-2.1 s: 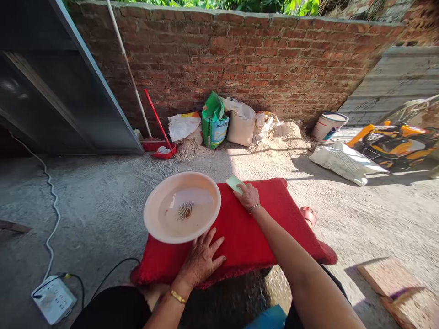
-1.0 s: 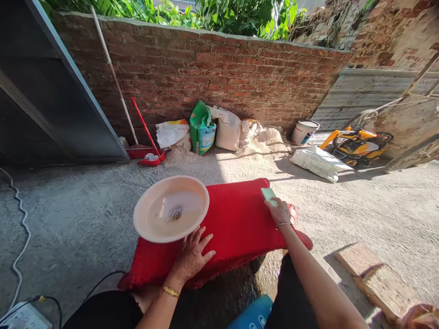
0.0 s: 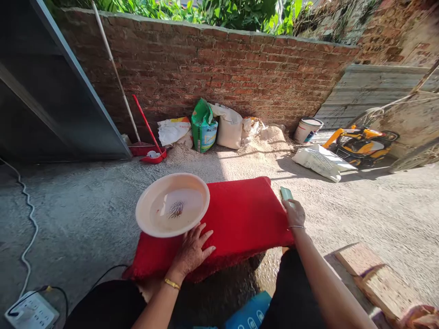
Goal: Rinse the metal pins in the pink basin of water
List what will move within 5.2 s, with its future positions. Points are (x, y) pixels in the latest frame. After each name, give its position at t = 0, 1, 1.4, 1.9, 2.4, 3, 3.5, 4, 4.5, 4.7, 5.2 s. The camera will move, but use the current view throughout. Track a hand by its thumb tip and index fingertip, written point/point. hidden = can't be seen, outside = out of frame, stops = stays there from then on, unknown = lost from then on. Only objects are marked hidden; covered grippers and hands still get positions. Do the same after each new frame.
light green scrub brush: (287, 196) (284, 201) (303, 227) (310, 225) (241, 266) (147, 261) (205, 261) (202, 253) (156, 260) (215, 256) (150, 260)
left hand: (212, 247)/(213, 232) (209, 244)/(211, 231) (208, 243)/(209, 231) (206, 242)/(208, 230) (241, 294)/(239, 258) (153, 271)/(145, 260) (204, 276)/(197, 258) (203, 268)/(195, 252) (167, 266)/(155, 257) (219, 271)/(211, 253) (162, 265)/(149, 257)
right hand: (284, 199)/(286, 201) (284, 204)/(284, 205) (300, 231)/(300, 228) (303, 230)/(308, 227) (250, 275)/(245, 263) (267, 220)/(267, 218) stops

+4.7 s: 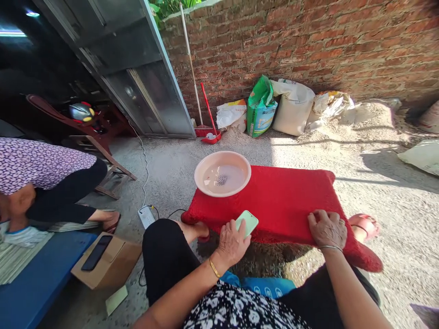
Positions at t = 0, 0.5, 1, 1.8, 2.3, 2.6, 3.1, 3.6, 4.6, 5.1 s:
light green scrub brush: (246, 224) (199, 207) (248, 224) (256, 226) (218, 206) (266, 222) (242, 204) (225, 224) (242, 209) (270, 221)
left hand: (247, 236)/(242, 221) (206, 213)/(199, 206) (248, 236)/(244, 221) (256, 237)/(251, 221) (222, 213)/(214, 205) (266, 234)/(261, 218) (247, 215)/(242, 203) (228, 235)/(224, 217) (242, 221)/(241, 208) (266, 230)/(264, 215)

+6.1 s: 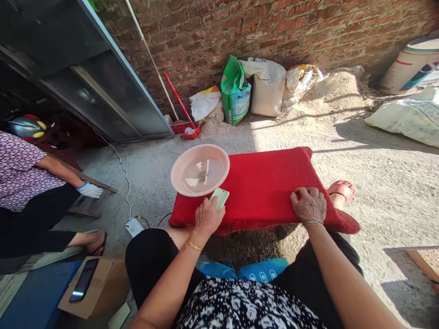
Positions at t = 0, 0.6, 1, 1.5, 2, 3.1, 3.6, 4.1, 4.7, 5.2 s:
light green scrub brush: (219, 199) (231, 195) (269, 223) (223, 195) (251, 200) (225, 216) (238, 225) (233, 219) (235, 241) (231, 203)
left hand: (223, 207)/(218, 197) (237, 204)/(230, 193) (269, 236)/(265, 217) (227, 203)/(221, 193) (254, 212)/(249, 200) (226, 228)/(227, 217) (233, 238)/(240, 222) (228, 231)/(235, 221) (232, 251)/(235, 242) (192, 201)/(198, 200)
right hand: (294, 193)/(297, 193) (294, 193)/(297, 193) (294, 193)/(297, 193) (294, 193)/(297, 194) (294, 193)/(297, 193) (294, 194)/(298, 193) (296, 195)/(301, 194) (293, 196)/(298, 195) (233, 248)/(232, 236) (228, 214)/(230, 205)

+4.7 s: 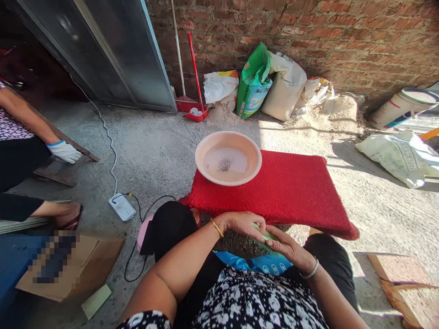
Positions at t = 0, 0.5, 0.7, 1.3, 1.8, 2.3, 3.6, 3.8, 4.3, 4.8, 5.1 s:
light green scrub brush: (265, 234) (260, 196) (246, 194) (263, 186) (266, 196) (254, 206) (283, 214) (316, 215) (326, 211) (294, 191) (260, 186)
left hand: (263, 244)/(263, 235) (234, 188)/(236, 188) (229, 178)/(228, 175) (233, 186)/(236, 181) stops
right hand: (267, 241)/(258, 228) (257, 207)/(257, 198) (247, 202)/(246, 193) (262, 191)/(265, 185) (266, 202)/(268, 195) (253, 214)/(256, 205) (281, 221)/(284, 215) (305, 216)/(311, 214) (313, 210)/(320, 210) (286, 195)/(291, 192) (260, 194)/(262, 188)

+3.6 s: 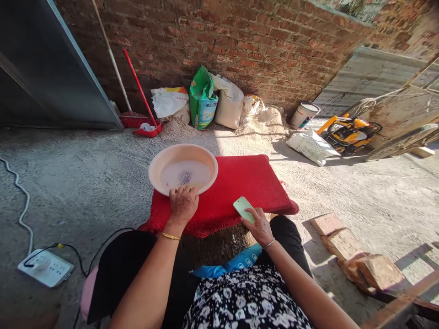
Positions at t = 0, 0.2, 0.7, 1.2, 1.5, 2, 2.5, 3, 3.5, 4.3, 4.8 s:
light green scrub brush: (245, 209) (268, 203) (275, 197) (250, 187) (222, 190) (231, 184) (286, 187) (291, 196) (266, 196) (302, 203) (299, 191)
right hand: (245, 217)/(246, 210) (261, 206)/(266, 203) (266, 199)/(271, 198) (245, 193)/(248, 189) (223, 197)/(224, 191) (230, 192)/(232, 187) (277, 189)/(283, 189) (283, 198)/(288, 196) (265, 203)/(268, 200) (294, 204)/(297, 205) (291, 194)/(295, 192)

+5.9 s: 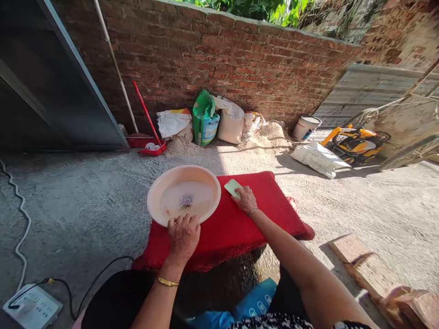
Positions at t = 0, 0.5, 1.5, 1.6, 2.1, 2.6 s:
light green scrub brush: (235, 189) (294, 194) (279, 174) (270, 174) (241, 183) (283, 188)
right hand: (234, 196)/(236, 190) (287, 196)/(293, 196) (272, 177)/(277, 175) (266, 179)/(270, 176) (240, 191)/(241, 184) (278, 193)/(283, 190)

